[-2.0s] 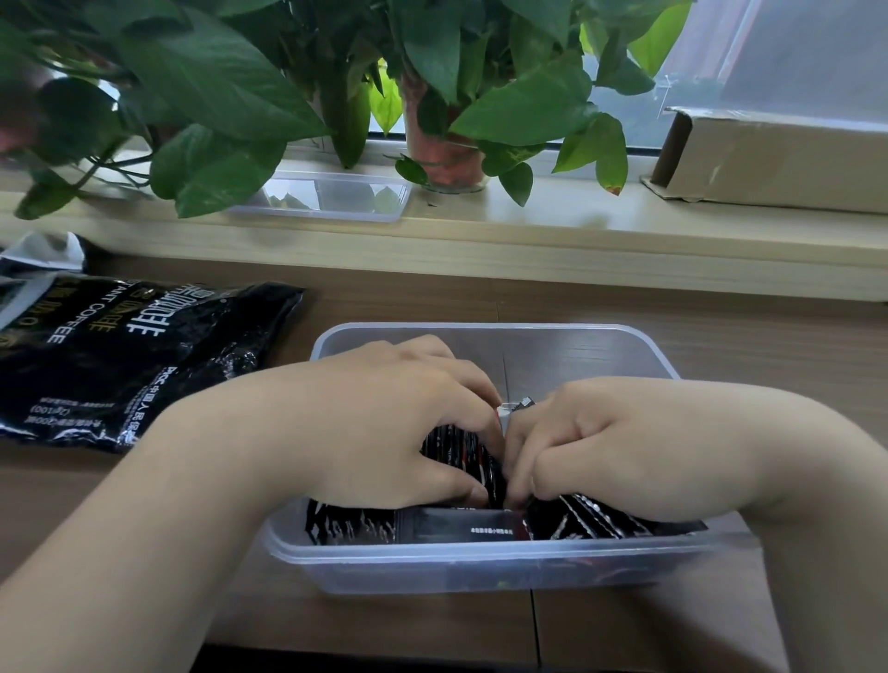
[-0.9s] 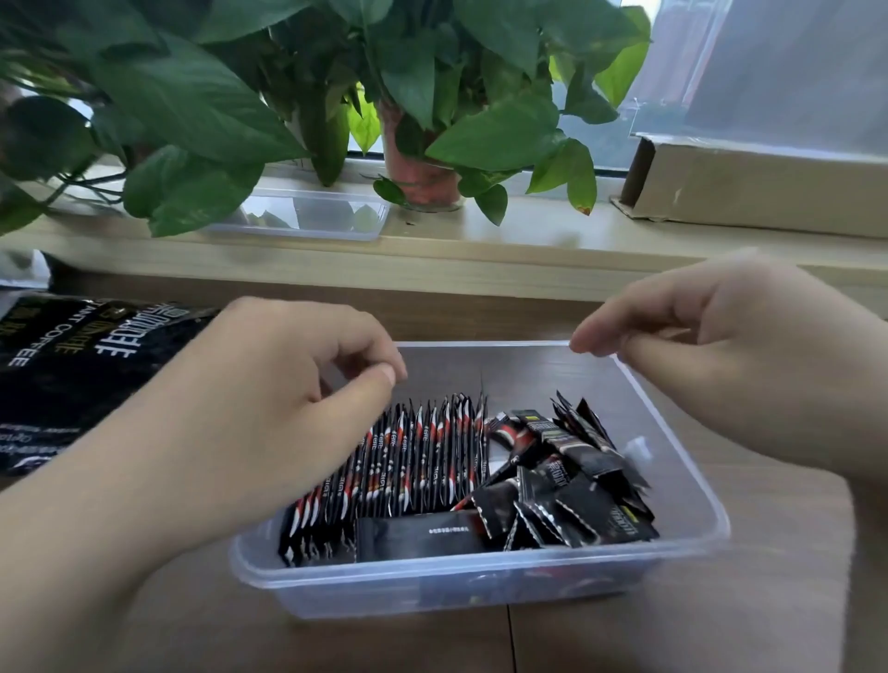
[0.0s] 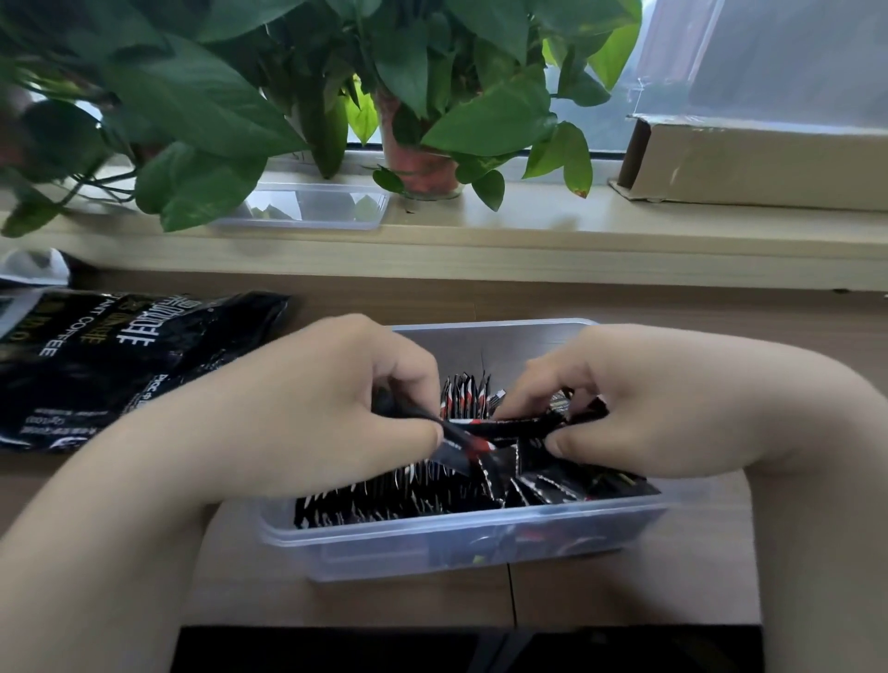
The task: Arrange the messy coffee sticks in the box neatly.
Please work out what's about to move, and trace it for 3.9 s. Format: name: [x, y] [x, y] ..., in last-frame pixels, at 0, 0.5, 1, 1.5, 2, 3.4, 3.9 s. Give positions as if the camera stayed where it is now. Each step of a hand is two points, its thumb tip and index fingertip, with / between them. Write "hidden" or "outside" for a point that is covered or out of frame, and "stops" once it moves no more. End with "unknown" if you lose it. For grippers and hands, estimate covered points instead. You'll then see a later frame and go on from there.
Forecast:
bundle of black coffee sticks: [447, 436] [446, 375] [429, 312] [419, 284] [393, 275] [391, 317] [396, 303]
black coffee stick with yellow label: hidden hidden hidden hidden [492, 448] [508, 460] [513, 282]
left hand: [445, 425]/[434, 430] [427, 353]/[423, 354] [398, 302]/[398, 288] [364, 269]/[403, 265] [395, 263]/[419, 273] [405, 289]/[412, 306] [414, 284]/[418, 295]
right hand: [549, 436]/[486, 439] [563, 451]/[483, 360] [503, 348]/[483, 345] [483, 286]/[473, 281] [420, 320]/[392, 276] [502, 483]/[502, 466] [489, 279]/[500, 288]

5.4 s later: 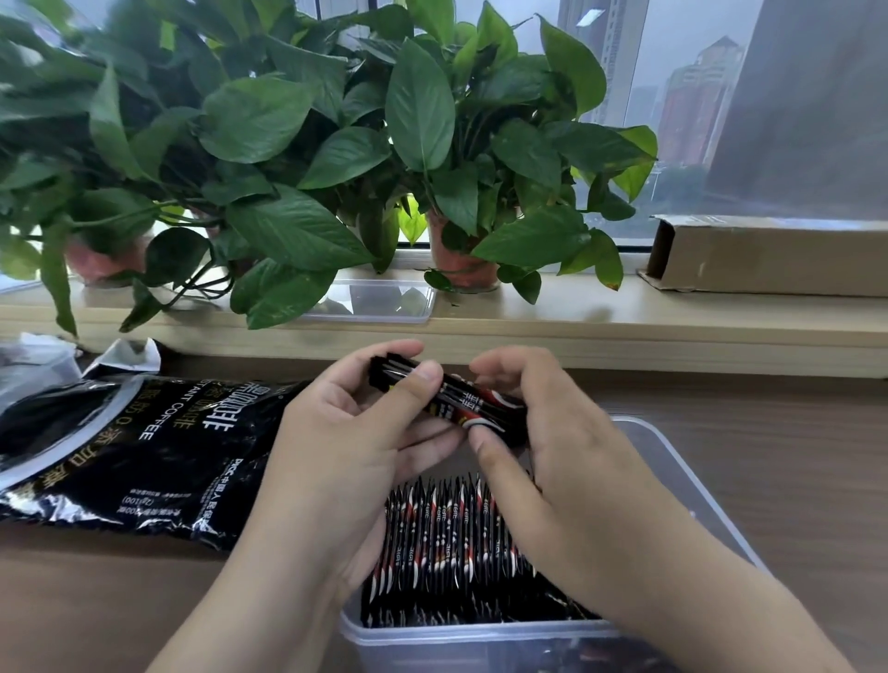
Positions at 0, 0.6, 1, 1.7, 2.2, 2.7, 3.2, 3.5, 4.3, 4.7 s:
bundle of black coffee sticks: [451, 398] [429, 386] [411, 386] [426, 413] [427, 411] [444, 412] [459, 415] [451, 413] [431, 427] [419, 423]
pair of black coffee sticks: hidden hidden [635, 522] [614, 507] [599, 497] [575, 403] [511, 391] [519, 394] [499, 394] [459, 403]
left hand: [441, 370]/[434, 342] [474, 378]/[484, 389] [445, 385]/[450, 394] [463, 417]/[466, 419] [465, 416]/[468, 421] [486, 422]/[490, 413] [509, 448]/[518, 423] [475, 418]/[495, 409] [457, 400]/[488, 431] [448, 394]/[482, 418]
right hand: [474, 433]/[461, 374] [469, 423]/[462, 388] [587, 351]/[568, 311] [609, 507]/[633, 513] [638, 490]/[635, 496] [549, 389]/[551, 375] [484, 394]/[477, 391] [497, 390]/[478, 396] [506, 390]/[478, 394] [477, 414]/[449, 423]

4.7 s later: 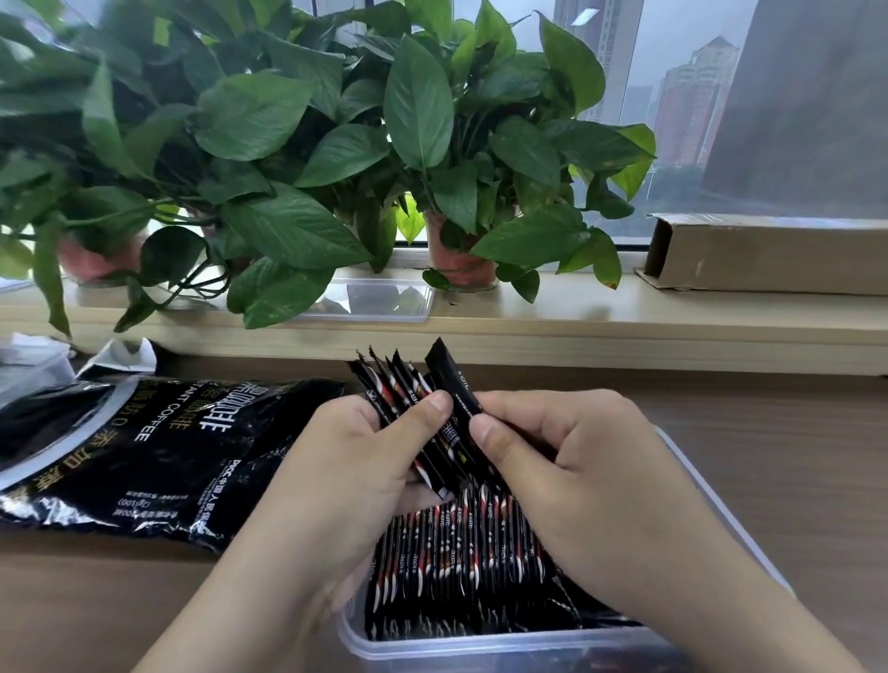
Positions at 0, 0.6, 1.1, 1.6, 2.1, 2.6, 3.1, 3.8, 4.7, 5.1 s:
bundle of black coffee sticks: [420, 423] [417, 425] [402, 418] [416, 417] [433, 412] [445, 409] [434, 417] [444, 416] [391, 387] [419, 414]
black and red coffee stick: [574, 538] [574, 538] [574, 538] [574, 538] [574, 538] [574, 538] [574, 538] [574, 538] [574, 538] [601, 554]
left hand: [449, 393]/[483, 417] [443, 386]/[489, 451] [420, 377]/[462, 410] [434, 371]/[456, 389] [455, 382]/[491, 409] [443, 366]/[437, 349] [430, 360]/[418, 377] [445, 349]/[429, 348] [426, 370]/[431, 383] [455, 396]/[457, 417]
right hand: [479, 414]/[451, 423] [417, 485]/[428, 414] [441, 559]/[423, 397] [394, 545]/[426, 395] [459, 451]/[441, 391] [463, 452]/[449, 376] [457, 470]/[441, 390] [458, 464]/[461, 417] [639, 338]/[609, 339] [603, 546]/[538, 513]

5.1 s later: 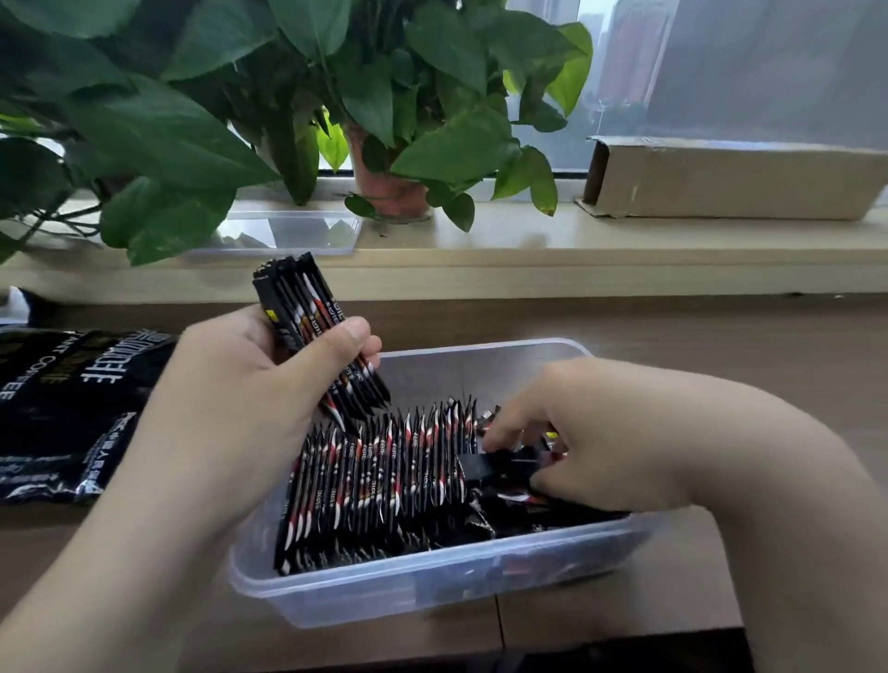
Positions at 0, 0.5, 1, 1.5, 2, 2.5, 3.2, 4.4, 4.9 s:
bundle of black coffee sticks: [320, 340] [320, 339] [369, 356] [349, 354] [360, 360] [451, 383] [460, 404] [484, 349] [606, 282]
black and red coffee stick: [511, 465] [504, 361] hidden hidden hidden hidden hidden hidden hidden
handful of loose black coffee sticks: [548, 511] [548, 511] [548, 511] [548, 511] [548, 511] [548, 511] [548, 511] [548, 511] [588, 492]
left hand: [361, 318]/[366, 341] [364, 317]/[370, 329] [393, 345]/[419, 358] [391, 330]/[388, 344] [394, 342]/[395, 363] [501, 369]/[481, 396] [520, 409]/[455, 420] [503, 303]/[505, 331] [602, 509]/[583, 451]
right hand: [522, 461]/[461, 436] [505, 370]/[479, 351] [411, 327]/[403, 331] [547, 359]/[515, 366] [550, 426]/[447, 440] [537, 445]/[452, 463] [538, 452]/[532, 512] [484, 392]/[504, 392] [587, 307]/[596, 312]

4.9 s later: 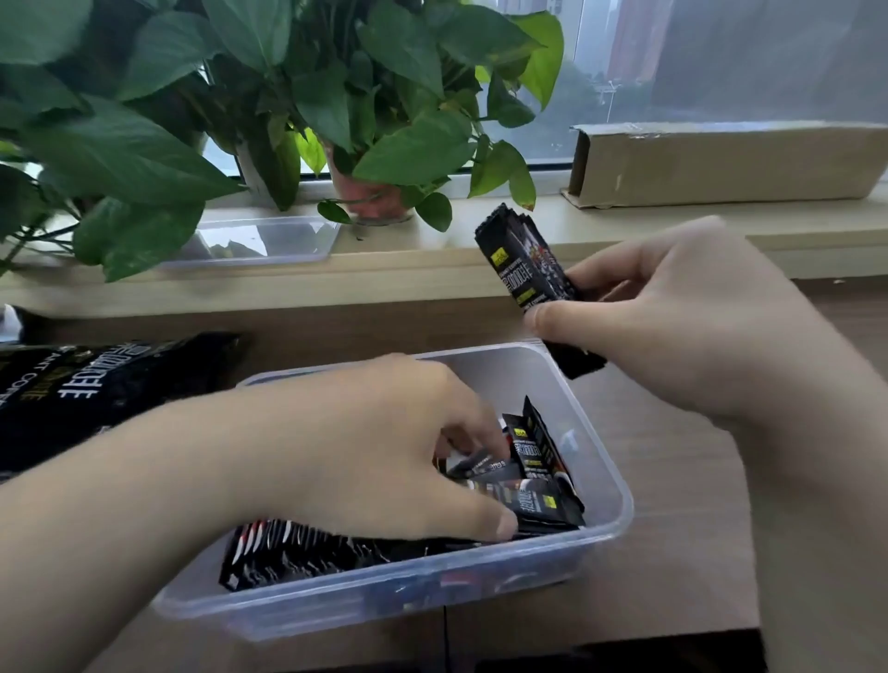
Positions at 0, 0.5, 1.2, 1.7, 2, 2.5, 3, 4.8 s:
bundle of black coffee sticks: [538, 289] [523, 305] [527, 300] [505, 309] [496, 310] [502, 312] [507, 313] [511, 334]
handful of loose black coffee sticks: [524, 502] [521, 506] [493, 490] [288, 541] [284, 569] [279, 571] [310, 552] [310, 552]
left hand: [531, 522]/[528, 459] [513, 545]/[568, 480] [484, 496]/[531, 457] [298, 568]/[373, 480] [302, 627]/[349, 546] [402, 496]/[305, 484] [434, 519]/[455, 540] unknown
right hand: [519, 315]/[532, 320] [513, 333]/[522, 339] [514, 328]/[526, 333] [490, 337]/[500, 341] [479, 340]/[489, 344] [484, 338]/[498, 342] [493, 344]/[505, 346] [494, 360]/[510, 363]

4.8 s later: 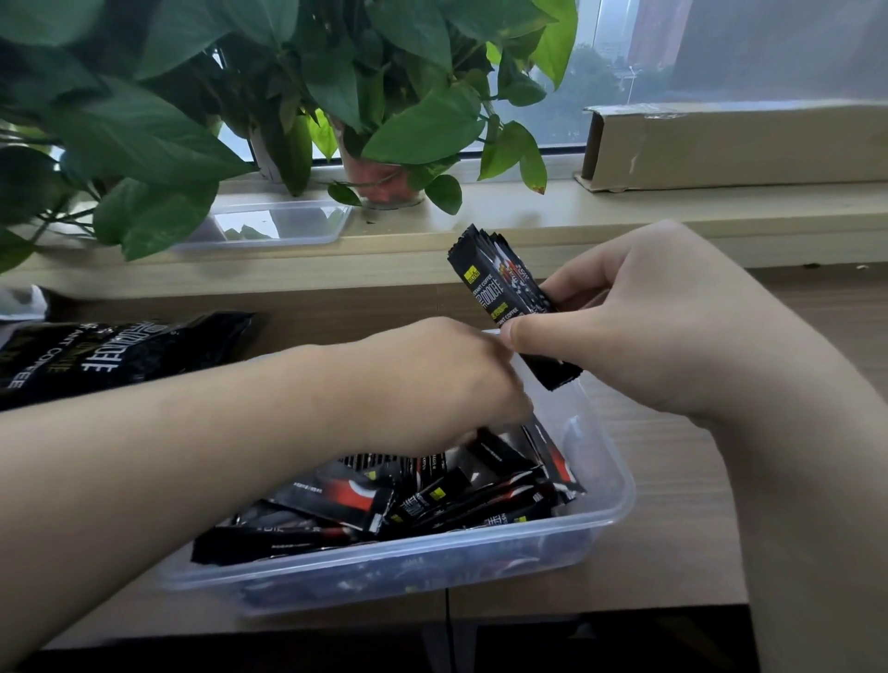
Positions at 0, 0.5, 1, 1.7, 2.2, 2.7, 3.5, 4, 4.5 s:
bundle of black coffee sticks: [513, 305] [516, 307] [523, 301] [533, 291] [528, 290] [528, 301] stops
right hand: [496, 330]/[513, 334] [505, 335]/[518, 336] [510, 323]/[523, 332] [520, 318]/[535, 329] [510, 319]/[526, 333] [508, 323]/[528, 340] [512, 323]/[526, 331] [521, 320]/[534, 333] [520, 325]/[533, 339]

